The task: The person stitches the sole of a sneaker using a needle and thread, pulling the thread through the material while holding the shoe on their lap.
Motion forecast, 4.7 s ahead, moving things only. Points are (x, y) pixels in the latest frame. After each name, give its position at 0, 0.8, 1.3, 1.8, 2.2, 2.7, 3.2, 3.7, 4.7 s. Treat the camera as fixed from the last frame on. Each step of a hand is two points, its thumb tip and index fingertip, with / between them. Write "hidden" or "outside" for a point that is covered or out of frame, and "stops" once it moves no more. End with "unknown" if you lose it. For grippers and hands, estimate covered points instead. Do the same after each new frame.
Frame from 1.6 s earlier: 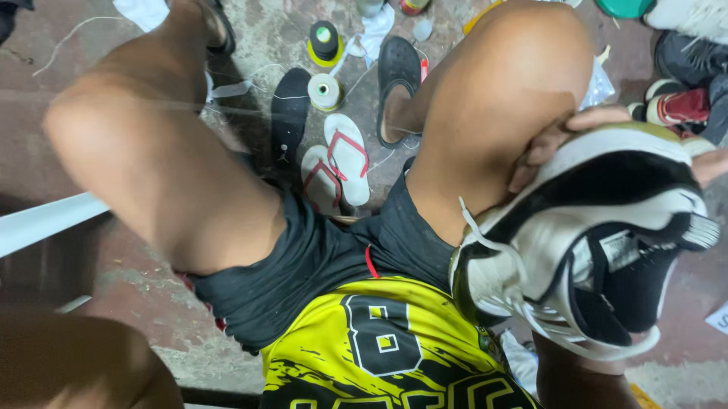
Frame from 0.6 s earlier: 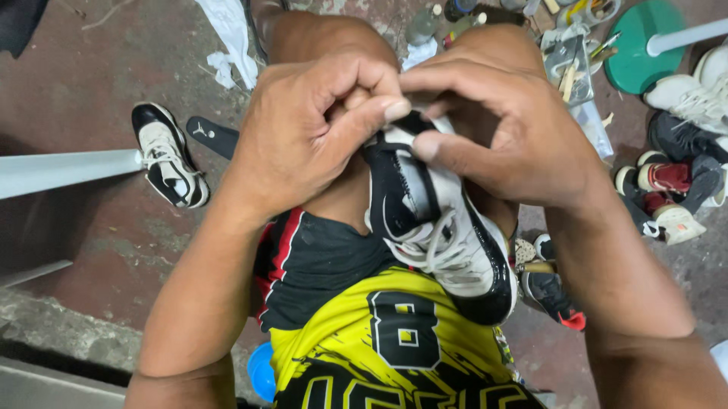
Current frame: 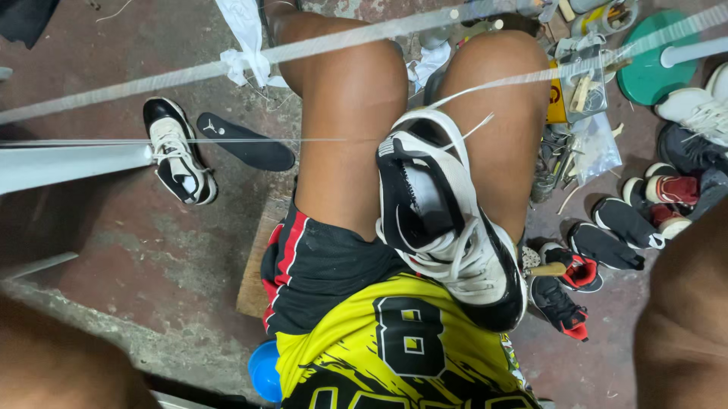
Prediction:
black and white sneaker: (449, 222) (449, 222) (449, 222) (449, 222) (449, 222) (454, 161) (427, 170) (390, 185) hidden
wooden-handled stitching awl: (546, 270) (546, 270) (546, 270) (546, 270) (546, 270) (546, 270) (546, 270) (516, 262) (491, 265)
white stitching thread: (262, 140) (239, 66) (374, 107) (377, 131) (351, 148) (334, 151) (320, 148) (300, 145) hidden
left hand: (257, 104)/(252, 84) (361, 122)/(343, 43) (317, 103)/(314, 107) (361, 156)/(358, 132) (272, 145)/(272, 154) (407, 183)/(402, 178) (383, 227)/(404, 200) (357, 229)/(385, 181) unknown
right hand: (601, 51)/(592, 65) (549, 56)/(545, 69) (445, 111)/(456, 101) (392, 134)/(404, 121) (391, 167)/(405, 136) (426, 279)/(421, 256) (383, 285)/(391, 265) (519, 266)/(501, 245) (502, 259)/(494, 249)

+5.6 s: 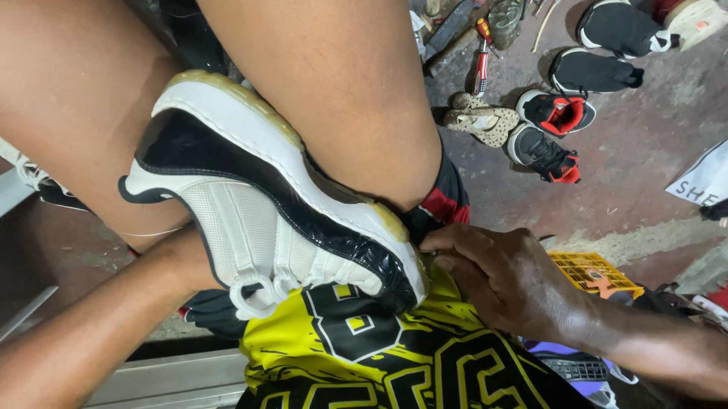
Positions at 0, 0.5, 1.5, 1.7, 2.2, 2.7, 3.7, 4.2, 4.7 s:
wooden-handled stitching awl: (438, 252) (431, 254) (435, 248) (436, 247) (445, 244) (455, 241) hidden hidden hidden
white stitching thread: hidden hidden hidden hidden hidden hidden (463, 209) (535, 136) (456, 163)
right hand: (444, 263)/(430, 243) (438, 264)/(425, 242) (448, 272)/(439, 251) (442, 269)/(454, 243) (440, 274)/(441, 256) (443, 273)/(477, 236) (484, 196)/(526, 179) (667, 52)/(662, 64) (544, 158)/(545, 152)

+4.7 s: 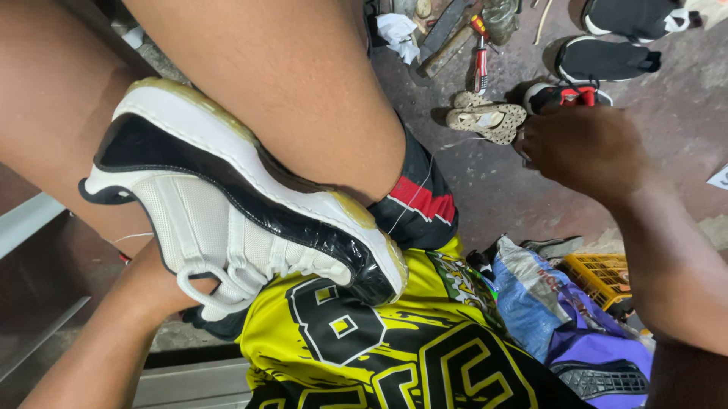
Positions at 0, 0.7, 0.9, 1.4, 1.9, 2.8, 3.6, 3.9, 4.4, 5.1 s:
black and white sneaker: hidden (235, 205) (235, 206) (256, 203) (242, 194) (219, 225) (218, 204) (215, 198) stops
wooden-handled stitching awl: hidden hidden hidden (434, 232) (444, 261) hidden hidden hidden hidden hidden
white stitching thread: (438, 159) (439, 189) (444, 186) (403, 234) (386, 269) (372, 298) stops
right hand: (526, 149)/(528, 143) (527, 134)/(546, 129) (576, 105)/(596, 101) (407, 291)/(389, 217) (422, 280)/(403, 239) (409, 317)/(374, 306) (416, 289)/(380, 276) (412, 284)/(376, 276) (410, 274)/(372, 270) (405, 303)/(368, 271)

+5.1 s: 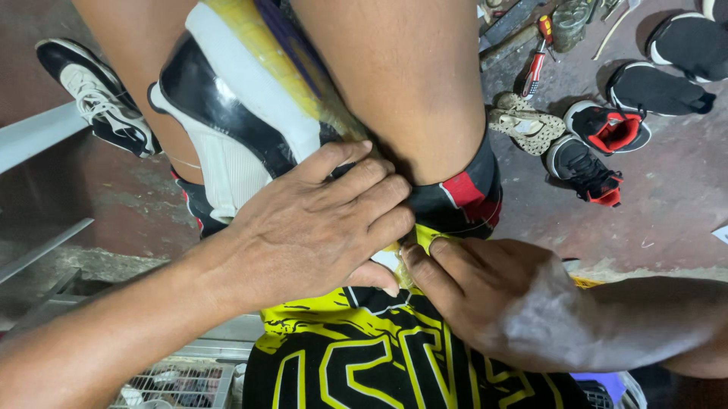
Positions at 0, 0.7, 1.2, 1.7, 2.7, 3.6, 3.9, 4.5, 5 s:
black and white sneaker: (273, 136) (292, 160) (302, 157) (321, 152) (295, 139) (316, 139) (319, 163) (326, 160) (320, 155)
white stitching thread: (182, 162) (182, 162) (182, 162) (182, 162) (182, 162) (182, 162) (182, 162) (299, 237) (267, 239)
left hand: (386, 292)/(395, 214) (244, 247)/(188, 184) (275, 281)/(268, 209) (281, 310)/(322, 237) (367, 250)/(378, 214) (351, 261)/(372, 227) (310, 253)/(288, 220) (273, 250)/(257, 197) (203, 227)/(190, 204)
right hand: (441, 284)/(413, 245) (461, 268)/(429, 248) (456, 236)/(437, 224) (467, 245)/(459, 230) (478, 250)/(459, 214) (465, 234)/(459, 222) (458, 248)/(451, 186) (365, 275)/(336, 265) (359, 282)/(346, 267)

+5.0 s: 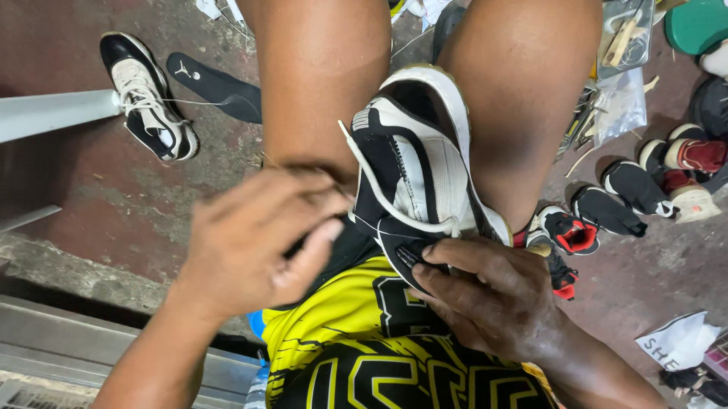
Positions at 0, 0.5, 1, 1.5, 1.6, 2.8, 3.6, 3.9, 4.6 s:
black and white sneaker: (423, 176) (416, 162) (428, 176) (433, 168) (432, 162) (374, 180) (371, 175) (359, 175) (368, 175)
wooden-handled stitching awl: (539, 249) (539, 249) (539, 249) (539, 249) (539, 249) (488, 258) (487, 256) hidden hidden
white stitching thread: (375, 231) (359, 224) (369, 213) (276, 153) (280, 147) (262, 150) (258, 150) (251, 154) (259, 154)
left hand: (328, 206)/(332, 183) (325, 227)/(319, 219) (361, 170)/(367, 174) (370, 217)/(376, 199) (378, 210)/(391, 187) (358, 237)/(380, 190) (352, 241)/(374, 195) (343, 244)/(364, 200) (339, 242)/(361, 199)
right hand: (418, 293)/(423, 274) (400, 275)/(407, 213) (407, 292)/(405, 272) (368, 303)/(379, 291) (362, 298)/(375, 286) (515, 266)/(503, 252) (505, 262)/(496, 258) (504, 263)/(500, 248) (508, 269)/(513, 244)

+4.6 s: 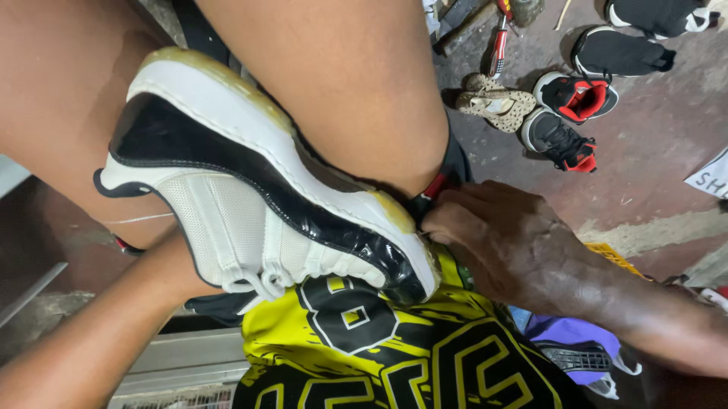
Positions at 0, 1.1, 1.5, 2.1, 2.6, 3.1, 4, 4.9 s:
black and white sneaker: (262, 187) (261, 181) (293, 206) (293, 206) (293, 206) (293, 206) (293, 206) (301, 216)
wooden-handled stitching awl: hidden hidden hidden hidden (491, 214) (484, 212) hidden (454, 213)
white stitching thread: (139, 218) (442, 214) (445, 217) (461, 217) (468, 242) (447, 221) (451, 245) (222, 238)
left hand: (277, 260)/(281, 204) (239, 282)/(240, 227) (227, 331)/(220, 272) (462, 222)/(450, 211) (463, 238)/(495, 178) (480, 284)/(547, 121) (483, 280)/(552, 107) (203, 261)/(190, 251)
right hand: (443, 246)/(432, 223) (458, 215)/(508, 192) (477, 217)/(533, 190) (467, 267)/(479, 225) (486, 241)/(476, 242) (447, 224)/(444, 213) (476, 238)/(466, 207) (444, 271)/(439, 199)

